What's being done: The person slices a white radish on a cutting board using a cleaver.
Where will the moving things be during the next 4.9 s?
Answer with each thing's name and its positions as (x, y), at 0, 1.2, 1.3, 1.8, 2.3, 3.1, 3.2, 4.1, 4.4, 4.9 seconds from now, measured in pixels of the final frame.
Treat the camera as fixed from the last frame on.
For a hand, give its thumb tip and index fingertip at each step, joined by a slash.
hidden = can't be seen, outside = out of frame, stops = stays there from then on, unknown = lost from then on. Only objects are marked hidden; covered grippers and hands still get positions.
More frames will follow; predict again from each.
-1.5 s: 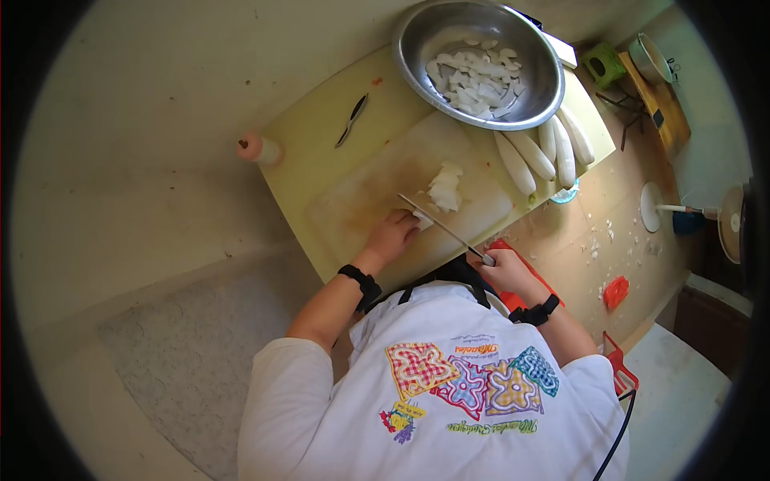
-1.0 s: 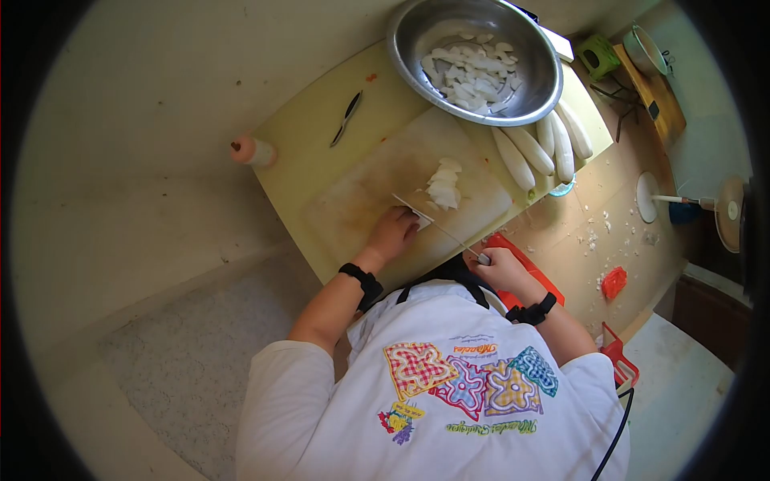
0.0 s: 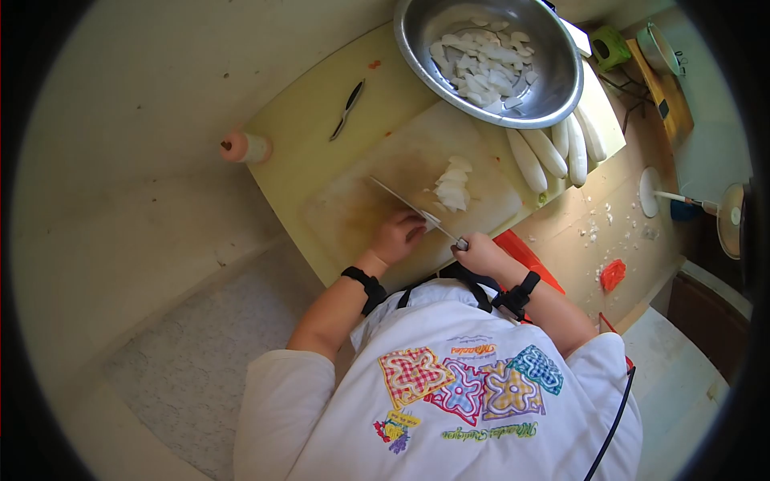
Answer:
steel cleaver: (415, 209) (428, 272) (433, 272) (471, 274) (490, 253) (439, 234) (437, 233) (434, 229) (433, 229) (424, 224)
white radish slice: (432, 218) (435, 245) (442, 246) (454, 208) hidden hidden hidden hidden hidden hidden
left hand: (423, 231)/(423, 223) (429, 257)/(428, 244) (434, 257)/(432, 249) (450, 203)/(446, 202) (431, 185)/(427, 180) (421, 239)/(425, 227) stops
right hand: (455, 250)/(461, 255) (476, 292)/(480, 283) (480, 293)/(485, 284) (517, 300)/(524, 294) (530, 292)/(536, 290) (479, 274)/(489, 276) (477, 275)/(487, 278) (475, 268)/(487, 275) (475, 269)/(484, 276) (467, 264)/(474, 269)

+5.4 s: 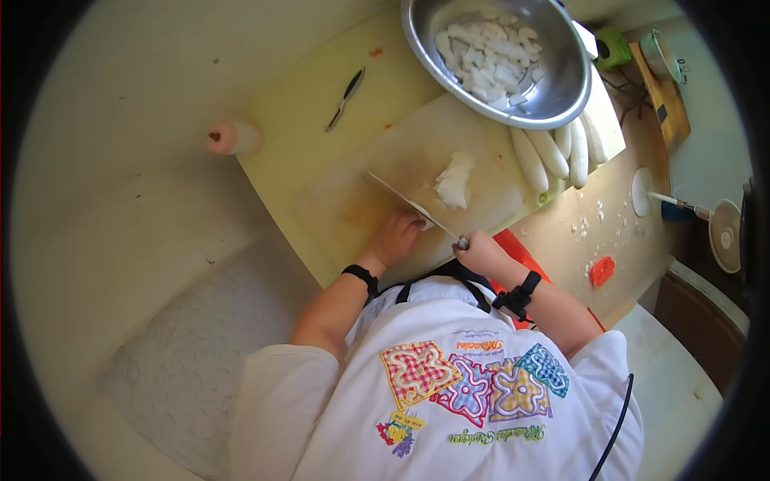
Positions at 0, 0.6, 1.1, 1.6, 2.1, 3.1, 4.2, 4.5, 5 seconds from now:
steel cleaver: (415, 207) (467, 252) (478, 275) (508, 273) (517, 272) (441, 233) (437, 234) (438, 230) (442, 226)
white radish slice: hidden (460, 228) (472, 237) (459, 196) hidden hidden hidden hidden hidden
left hand: (416, 234)/(423, 223) (456, 250)/(459, 227) (468, 240)/(460, 234) (457, 187)/(451, 183) (459, 169)/(456, 167) (419, 236)/(423, 228) stops
right hand: (456, 249)/(462, 254) (503, 279)/(511, 272) (521, 292)/(529, 284) (548, 304)/(555, 303) (553, 306)/(560, 306) (475, 278)/(490, 282) (475, 275)/(489, 280) (479, 270)/(490, 275) (482, 266)/(486, 266)

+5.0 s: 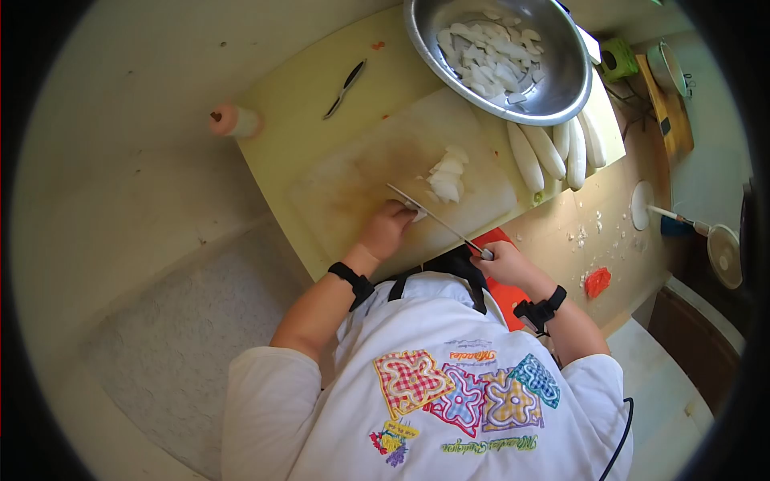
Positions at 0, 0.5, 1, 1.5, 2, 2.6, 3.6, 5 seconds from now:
steel cleaver: (433, 216) (411, 205) (403, 195) (407, 205) (406, 204) (405, 203) (421, 215) (410, 205)
right hand: (471, 259)/(475, 260) (447, 247)/(450, 243) (441, 242)/(454, 248) (445, 253)/(462, 259) (445, 252)/(460, 256) (445, 252)/(457, 253) (457, 263)/(472, 269) (444, 256)/(452, 258)

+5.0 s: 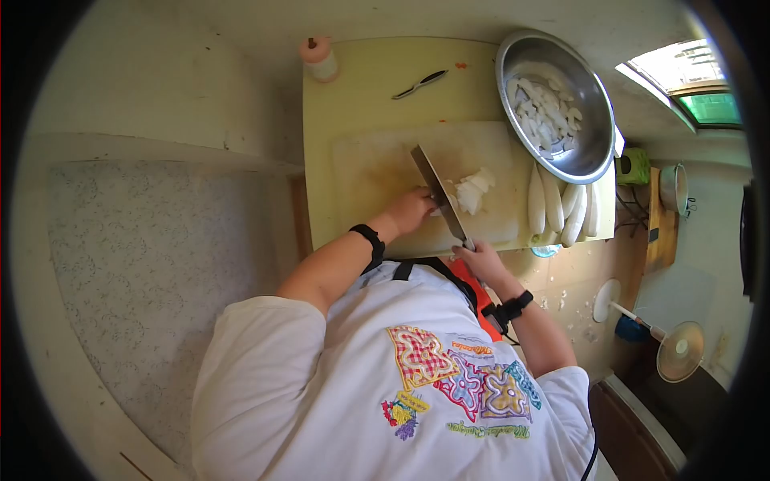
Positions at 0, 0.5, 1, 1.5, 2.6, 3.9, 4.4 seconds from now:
steel cleaver: (440, 196) (444, 206) (447, 212) (449, 217) (452, 202) (455, 238) (470, 264)
white radish slice: hidden hidden hidden hidden hidden (449, 211) (458, 234)
left hand: (430, 211)/(436, 208) (431, 211)/(436, 209) (430, 213)/(435, 210) (430, 213)/(433, 209) (431, 211)/(434, 209) (400, 166)/(400, 155) (461, 237)/(457, 227)
right hand: (453, 250)/(457, 256) (460, 260)/(466, 270) (460, 267)/(465, 273) (464, 268)/(466, 274) (473, 245)/(477, 254) (489, 281)/(499, 279) (501, 305)/(514, 302)

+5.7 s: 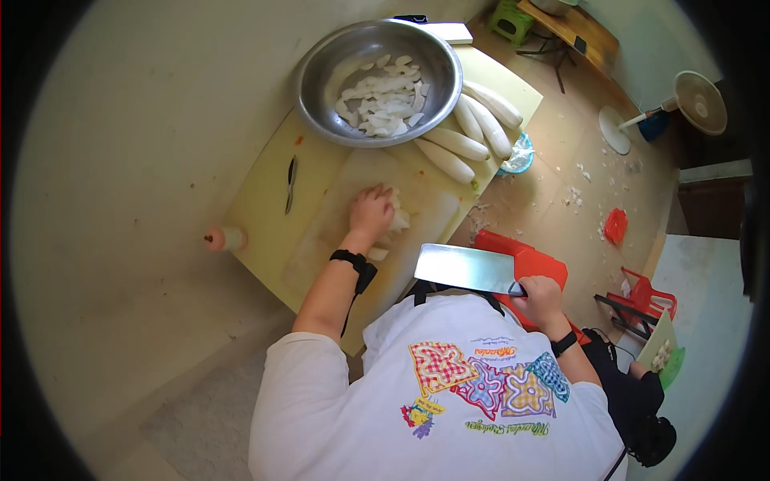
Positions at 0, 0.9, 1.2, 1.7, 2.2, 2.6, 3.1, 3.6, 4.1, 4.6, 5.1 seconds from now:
steel cleaver: (467, 268) (399, 256) (392, 256) (390, 258) (387, 257) (375, 253) (353, 245) (354, 245) (351, 248) (331, 244) (347, 241)
white radish slice: hidden hidden hidden hidden hidden hidden hidden hidden (376, 248) (377, 232) (378, 214)
left hand: (389, 206)/(391, 190) (374, 267)/(373, 261) (375, 262)/(374, 253) (375, 262)/(373, 251) (375, 262)/(372, 251) (374, 262)/(373, 254) (373, 262)/(371, 256) (372, 261)/(370, 255) (379, 261)/(373, 253) (379, 261)/(373, 253) (355, 295)/(348, 291)
right hand: (517, 294)/(521, 287) (444, 271)/(455, 273) (438, 271)/(449, 273) (433, 270)/(447, 272) (430, 270)/(445, 271) (419, 265)/(433, 267) (391, 252)/(409, 259) (392, 254)/(409, 260) (388, 258)/(403, 262) (368, 254)/(382, 256) (405, 247)/(410, 235)

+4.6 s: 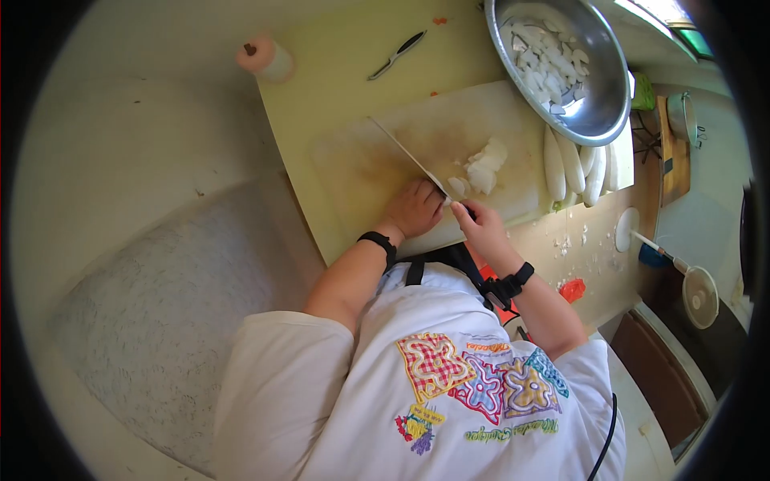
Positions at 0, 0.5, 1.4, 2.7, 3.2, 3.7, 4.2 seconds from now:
steel cleaver: (411, 158) (451, 179) (500, 261) (524, 261) (478, 222) (463, 227) (460, 218)
white radish slice: (467, 183) (489, 172) (507, 205) (480, 185) stops
left hand: (440, 207)/(441, 195) (443, 258)/(442, 252) (512, 210)/(504, 204) (453, 169)/(452, 165) (426, 221)/(426, 218) (436, 210)/(439, 205) (432, 213)/(438, 205)
right hand: (454, 204)/(457, 211) (502, 232)/(511, 223) (524, 291)/(533, 283) (542, 309)/(546, 307) (511, 276)/(516, 271) (502, 266)/(501, 266) (499, 262)/(499, 264)

